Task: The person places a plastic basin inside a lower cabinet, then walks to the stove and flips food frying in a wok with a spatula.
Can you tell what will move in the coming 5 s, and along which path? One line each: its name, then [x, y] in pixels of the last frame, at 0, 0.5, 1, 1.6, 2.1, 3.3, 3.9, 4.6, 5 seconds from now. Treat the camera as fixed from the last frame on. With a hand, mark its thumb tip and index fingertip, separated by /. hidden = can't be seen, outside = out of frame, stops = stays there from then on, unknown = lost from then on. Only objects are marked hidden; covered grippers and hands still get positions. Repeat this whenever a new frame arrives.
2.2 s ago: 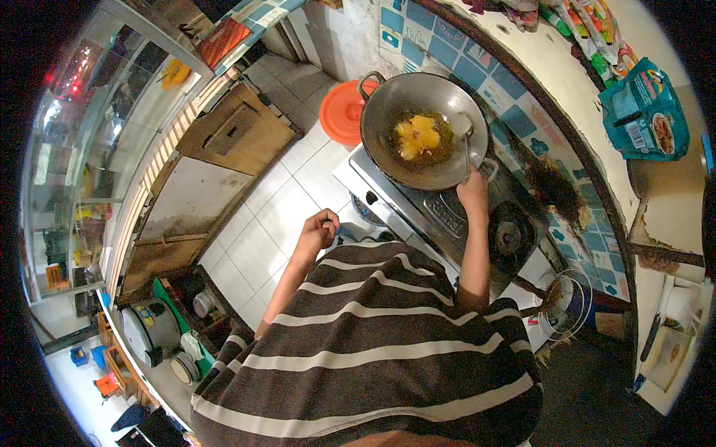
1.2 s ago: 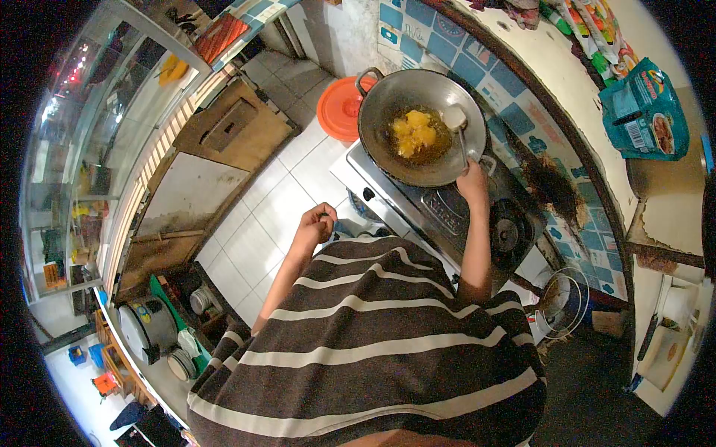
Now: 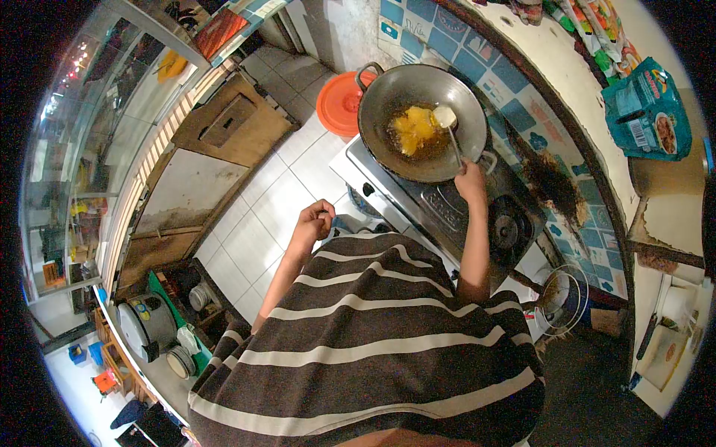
metal spatula: [449, 124] [458, 128] [453, 126] [449, 126] [457, 128] [424, 145] [444, 132] [426, 140] [431, 143]
left hand: [324, 228]/[332, 217] [324, 228]/[333, 217] [324, 228]/[333, 216] [323, 226]/[333, 215] [321, 227]/[330, 216] [273, 180]/[280, 175] [271, 168]/[279, 160] [303, 180]/[312, 170] [310, 180]/[318, 171]
right hand: [463, 173]/[464, 156] [465, 171]/[466, 161] [467, 171]/[466, 159] [467, 171]/[465, 154] [468, 171]/[469, 159] [424, 173]/[434, 164] [454, 170]/[461, 161] [454, 176]/[452, 169] [460, 178]/[456, 166]

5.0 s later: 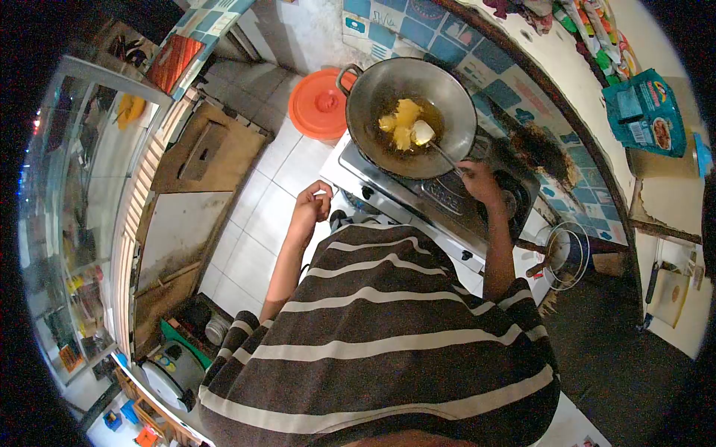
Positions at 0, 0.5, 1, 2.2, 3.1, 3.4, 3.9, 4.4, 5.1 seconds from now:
metal spatula: [428, 140] [415, 138] [409, 143] [436, 138] [430, 129] [423, 124] [412, 134] [432, 128] [437, 139]
yellow fritter: [402, 137] [393, 135] [390, 143] [416, 142] [416, 142] [416, 142] [416, 142] [416, 142] hidden
yellow fritter: [403, 122] [403, 122] [403, 122] [403, 122] [403, 122] [399, 122] [387, 139] [407, 130] [407, 130]
right hand: [463, 171]/[457, 159] [454, 173]/[449, 161] [450, 199]/[446, 183] [470, 164]/[465, 156] [459, 154]/[455, 145] [459, 153]/[452, 144] [460, 167]/[452, 153] [466, 166]/[461, 154] [465, 184]/[461, 170]

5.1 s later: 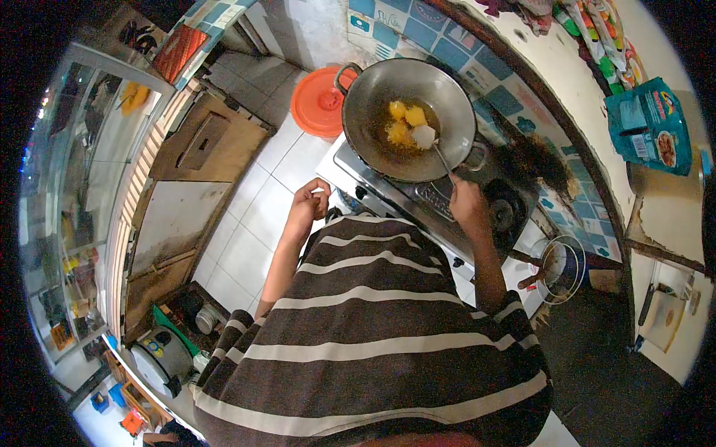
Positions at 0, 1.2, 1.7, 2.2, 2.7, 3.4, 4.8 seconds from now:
metal spatula: [431, 143] [445, 131] [435, 149] [429, 151] [437, 150] [428, 144] [441, 153]
right hand: [456, 190]/[454, 176] [451, 190]/[454, 173] [473, 146]/[466, 144] [466, 157]/[462, 155] [464, 160]/[462, 156] [452, 169]/[451, 163] [487, 173]/[482, 169]

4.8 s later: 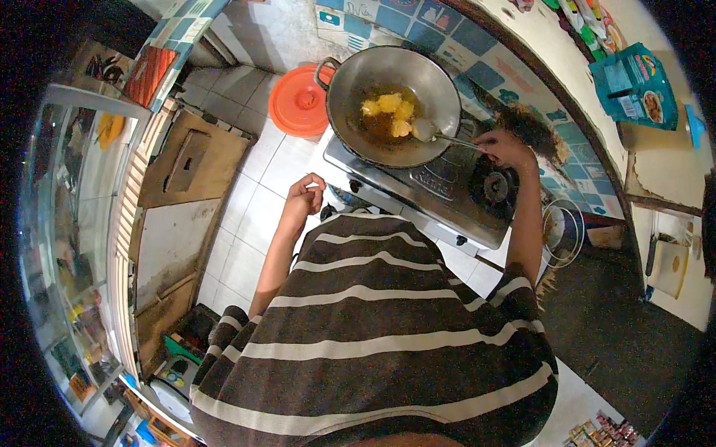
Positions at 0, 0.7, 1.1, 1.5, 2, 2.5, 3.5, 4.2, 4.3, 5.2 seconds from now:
metal spatula: [433, 134] [415, 105] [404, 99] [418, 96] [409, 101] [412, 98] [403, 115] [391, 117] [392, 118] [399, 100]
right hand: [481, 148]/[475, 145] [455, 134]/[452, 125] [442, 137]/[438, 125] [450, 140]/[448, 129] [445, 140]/[443, 130] [446, 138]/[443, 126] [439, 138]/[436, 132] [439, 140]/[432, 134] [440, 142]/[433, 134] [436, 136]/[433, 124]

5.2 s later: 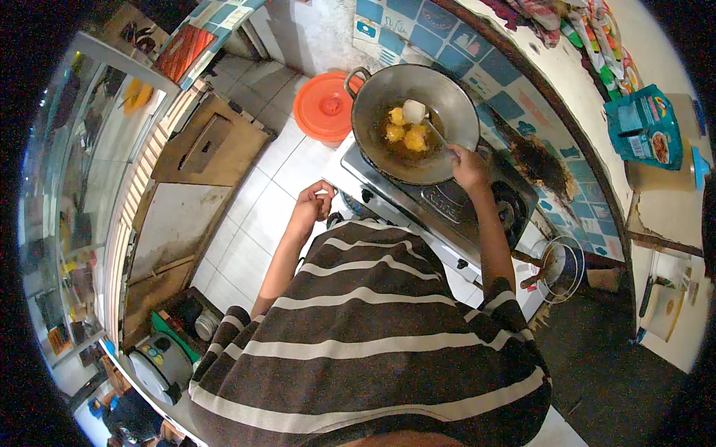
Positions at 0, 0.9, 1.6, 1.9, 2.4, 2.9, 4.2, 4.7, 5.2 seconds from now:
metal spatula: [422, 118] [421, 123] [419, 129] [421, 129] [443, 129] [433, 131] [429, 124] [424, 115] [415, 125]
left hand: [327, 201]/[331, 197] [326, 214]/[332, 207] [345, 252]/[350, 242] [352, 272]/[354, 260] [350, 250]/[353, 253] [355, 259]/[360, 253] [348, 256]/[352, 243] stops
right hand: [452, 158]/[451, 146] [454, 152]/[449, 141] [456, 159]/[453, 150] [461, 158]/[457, 147] [471, 161]/[464, 152] [461, 157]/[456, 151] [466, 139]/[463, 134] [467, 144]/[465, 136] [457, 150]/[452, 143]

